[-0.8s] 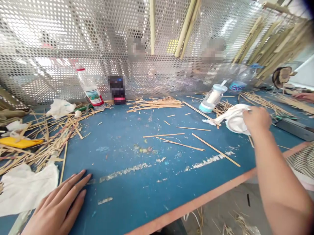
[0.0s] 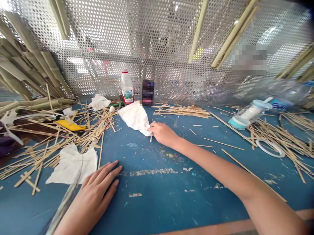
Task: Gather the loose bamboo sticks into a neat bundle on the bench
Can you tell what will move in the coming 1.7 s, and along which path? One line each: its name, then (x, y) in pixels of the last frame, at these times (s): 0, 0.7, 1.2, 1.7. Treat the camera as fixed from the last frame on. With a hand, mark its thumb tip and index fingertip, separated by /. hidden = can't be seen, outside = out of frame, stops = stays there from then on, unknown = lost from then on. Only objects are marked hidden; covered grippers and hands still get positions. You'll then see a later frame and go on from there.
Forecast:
white tissue: (135, 117) (146, 127) (140, 129) (173, 121)
right hand: (154, 133)/(147, 133) (151, 116)/(142, 112) (143, 140)/(139, 134) (177, 124)/(173, 124)

